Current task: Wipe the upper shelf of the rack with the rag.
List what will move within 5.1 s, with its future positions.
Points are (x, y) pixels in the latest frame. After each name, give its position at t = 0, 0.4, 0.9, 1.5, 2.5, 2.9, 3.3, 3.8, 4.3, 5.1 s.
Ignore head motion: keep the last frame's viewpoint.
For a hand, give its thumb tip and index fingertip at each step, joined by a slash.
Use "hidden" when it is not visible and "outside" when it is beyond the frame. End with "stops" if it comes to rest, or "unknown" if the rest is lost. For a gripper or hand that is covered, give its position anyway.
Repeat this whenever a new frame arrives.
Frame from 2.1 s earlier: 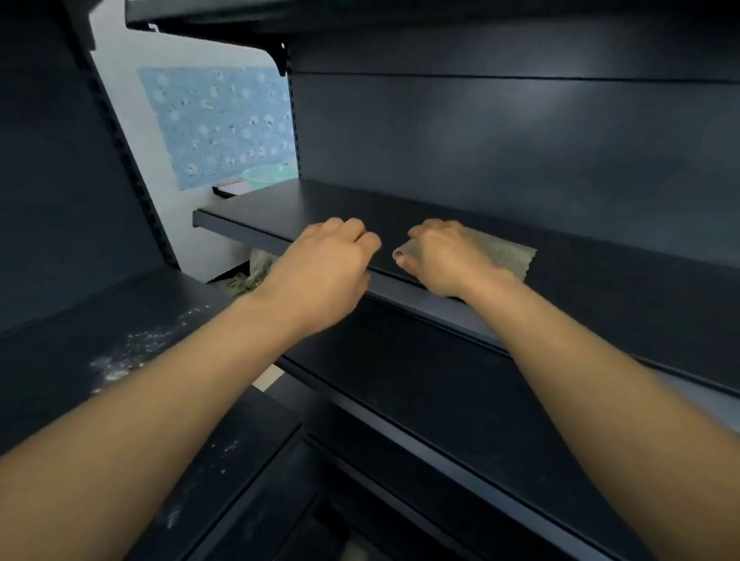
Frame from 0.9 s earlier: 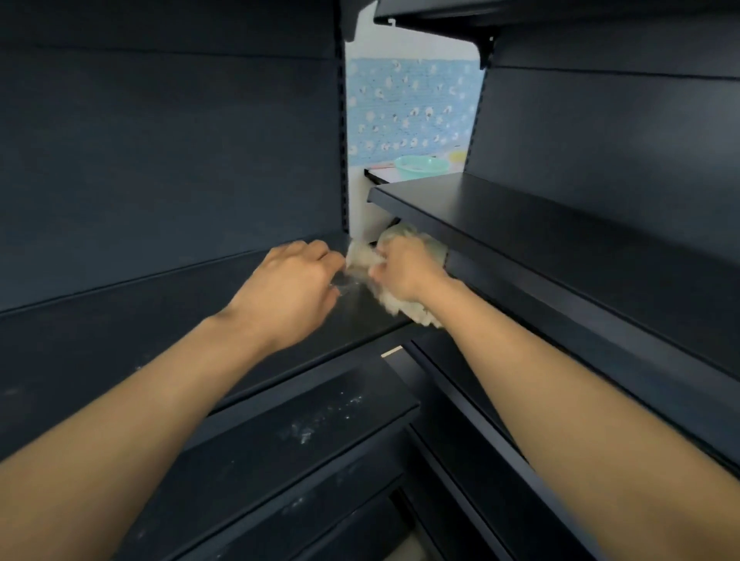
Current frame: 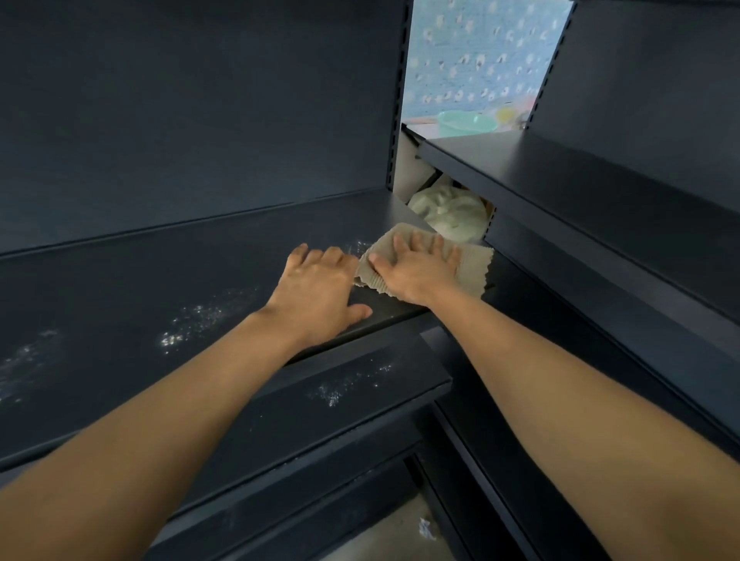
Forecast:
beige rag: (425, 261) (382, 243) (410, 255) (371, 284) (374, 234) (364, 243) (303, 289) (229, 315) (224, 317) (210, 280)
left hand: (371, 305)/(357, 260) (361, 302)/(332, 251) (341, 300)/(316, 246) (312, 330)/(294, 280) (343, 304)/(324, 265) (296, 290)/(289, 265) (226, 315)/(232, 290) (102, 376)/(104, 339) (103, 350)/(110, 324) (73, 348)/(89, 329)
right hand: (373, 253)/(400, 231) (341, 243)/(338, 220) (392, 249)/(373, 232) (318, 279)/(323, 251) (337, 227)/(335, 209) (316, 241)/(324, 222) (252, 291)/(260, 260) (154, 325)/(183, 285) (157, 323)/(182, 280) (153, 288)/(163, 255)

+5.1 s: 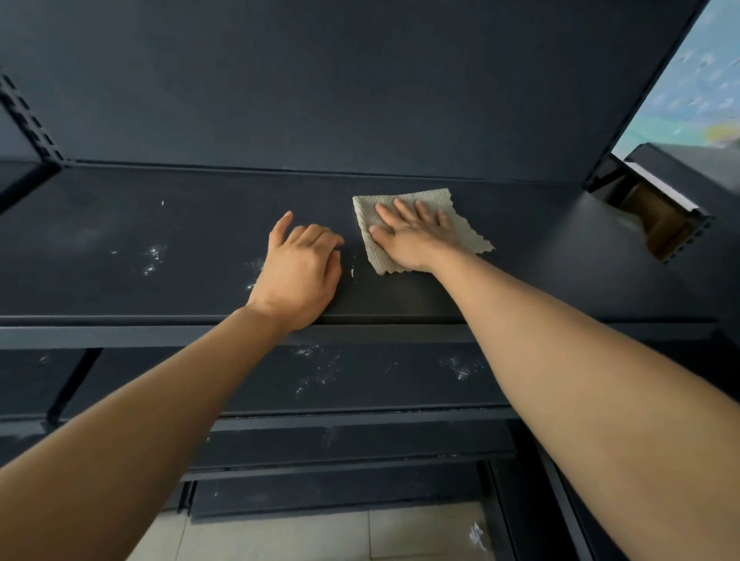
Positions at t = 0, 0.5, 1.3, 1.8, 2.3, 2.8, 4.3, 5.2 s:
beige rag: (414, 230) (434, 256) (386, 270) (332, 232) (312, 229) (340, 255) (202, 237) (145, 254)
left hand: (332, 252)/(335, 242) (307, 247)/(311, 236) (218, 251)/(231, 241) (226, 243)/(237, 235) (219, 240)/(226, 234) (134, 263)/(154, 253) (79, 236)/(97, 229) outside/(24, 248)
right hand: (375, 224)/(380, 199) (386, 248)/(395, 221) (331, 260)/(358, 230) (280, 226)/(306, 198) (263, 226)/(282, 198) (271, 255)/(300, 228) (146, 227)/(170, 197) (80, 249)/(119, 218)

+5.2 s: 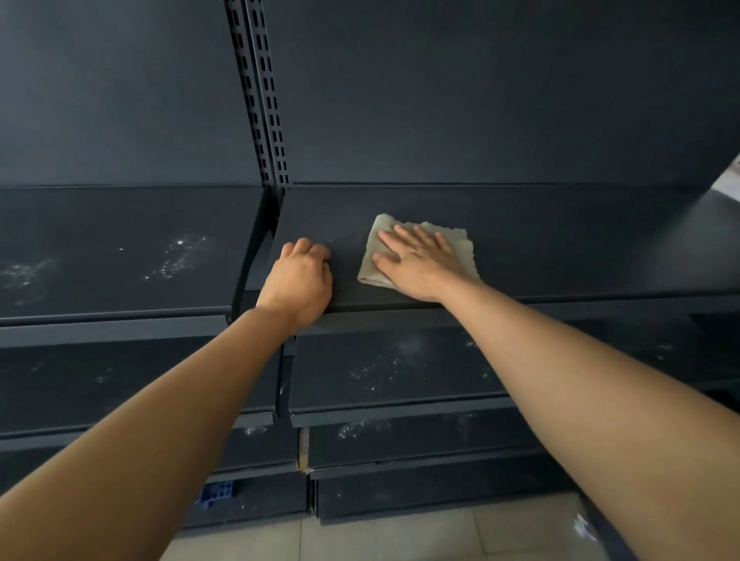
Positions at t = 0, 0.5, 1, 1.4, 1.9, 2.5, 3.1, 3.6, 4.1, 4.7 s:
beige rag: (417, 254) (403, 234) (369, 222) (424, 239) (405, 253) (329, 234) (324, 234) (321, 283) (265, 268) (253, 222)
left hand: (322, 260)/(325, 253) (316, 248)/(320, 244) (301, 244)/(307, 238) (300, 246)/(302, 239) (261, 269)/(276, 257) (239, 256)/(250, 249) (234, 251)/(243, 254) (217, 273)/(238, 270) (113, 263)/(133, 251) (126, 253)/(140, 245)
right hand: (377, 252)/(382, 227) (362, 231)/(368, 205) (326, 222)/(325, 205) (385, 237)/(380, 217) (350, 253)/(372, 223) (274, 234)/(295, 206) (270, 234)/(290, 208) (260, 274)/(291, 245) (206, 252)/(228, 240) (203, 212)/(215, 199)

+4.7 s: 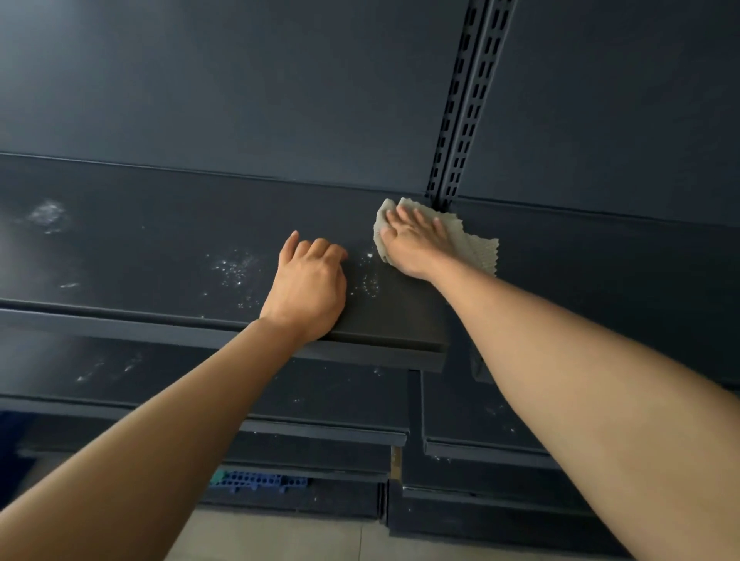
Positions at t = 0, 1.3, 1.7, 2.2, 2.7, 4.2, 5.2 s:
beige rag: (432, 239) (398, 285) (293, 270) (321, 240) (324, 222) (211, 261) (306, 239)
left hand: (331, 265)/(336, 255) (220, 285)/(244, 273) (172, 269)/(197, 261) (201, 243)/(218, 236) (197, 237)/(208, 236) (91, 264)/(111, 259) (163, 250)/(180, 245)
right hand: (389, 224)/(391, 209) (355, 269)/(363, 244) (236, 253)/(256, 228) (275, 226)/(281, 205) (277, 213)/(281, 192) (157, 247)/(169, 221) (259, 224)/(275, 203)

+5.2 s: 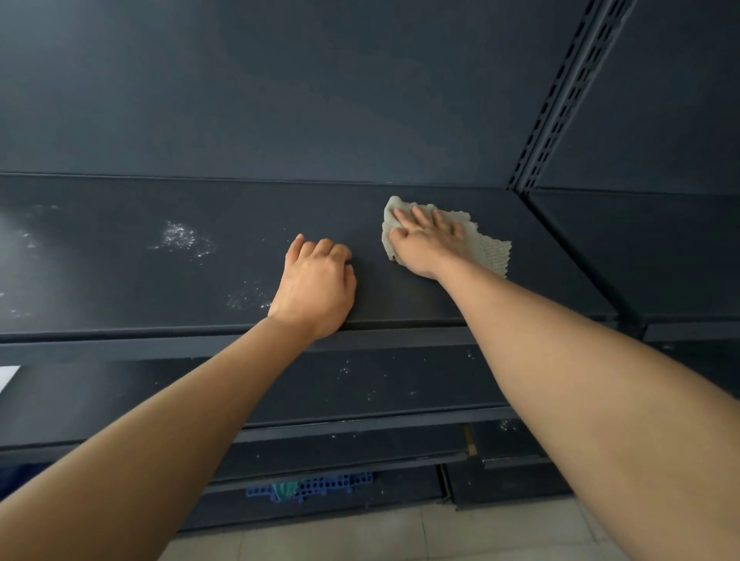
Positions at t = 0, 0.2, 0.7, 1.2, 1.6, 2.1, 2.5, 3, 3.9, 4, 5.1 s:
beige rag: (442, 238) (416, 229) (441, 253) (468, 267) (347, 269) (324, 252) (310, 218) (307, 218) (271, 272) (300, 271) (255, 248)
left hand: (343, 260)/(343, 254) (340, 260)/(341, 255) (337, 261)/(339, 254) (338, 269)/(342, 264) (218, 273)/(230, 262) (210, 250)/(228, 245) (216, 251)/(230, 246) (212, 249)/(228, 244) (116, 270)/(142, 260) (121, 268)/(145, 262) (93, 267)/(115, 258)
right hand: (399, 228)/(398, 206) (375, 222)/(371, 201) (401, 243)/(392, 219) (421, 257)/(421, 231) (288, 262)/(295, 233) (269, 244)/(274, 217) (265, 212)/(263, 192) (261, 215)/(261, 193) (218, 257)/(229, 229) (247, 257)/(261, 229) (205, 242)/(204, 217)

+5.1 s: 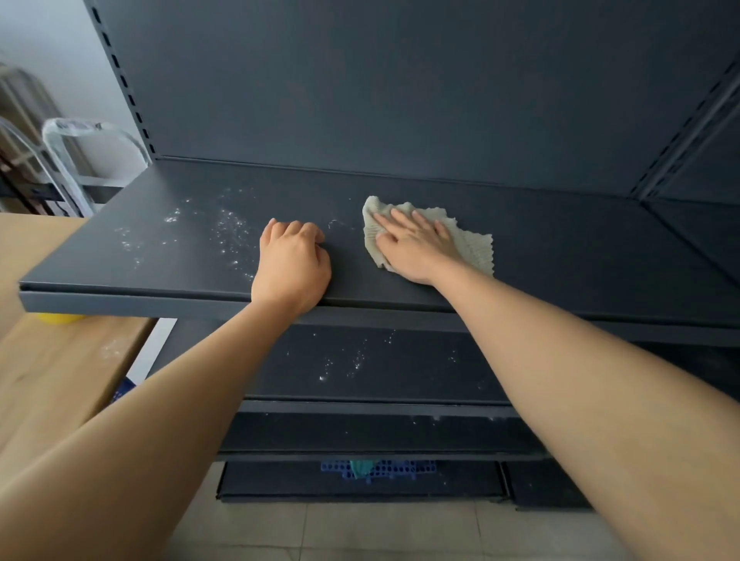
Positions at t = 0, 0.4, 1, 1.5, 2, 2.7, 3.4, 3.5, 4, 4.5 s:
beige rag: (424, 238) (414, 247) (394, 233) (382, 209) (377, 215) (291, 241) (306, 206) (303, 201) (280, 204) (317, 252)
left hand: (308, 245)/(315, 238) (291, 248)/(304, 239) (290, 235)/(303, 230) (295, 239)/(302, 238) (290, 234)/(300, 237) (162, 237)/(184, 236) (180, 232)/(198, 231) (180, 232)/(198, 231) (175, 235)/(195, 234) (157, 252)/(179, 250)
right hand: (386, 231)/(377, 208) (368, 240)/(369, 215) (354, 219)/(357, 198) (341, 201)/(342, 181) (335, 211)/(332, 190) (237, 232)/(245, 206) (262, 197)/(269, 178) (259, 193)/(265, 174) (235, 202)/(231, 184) (268, 243)/(275, 217)

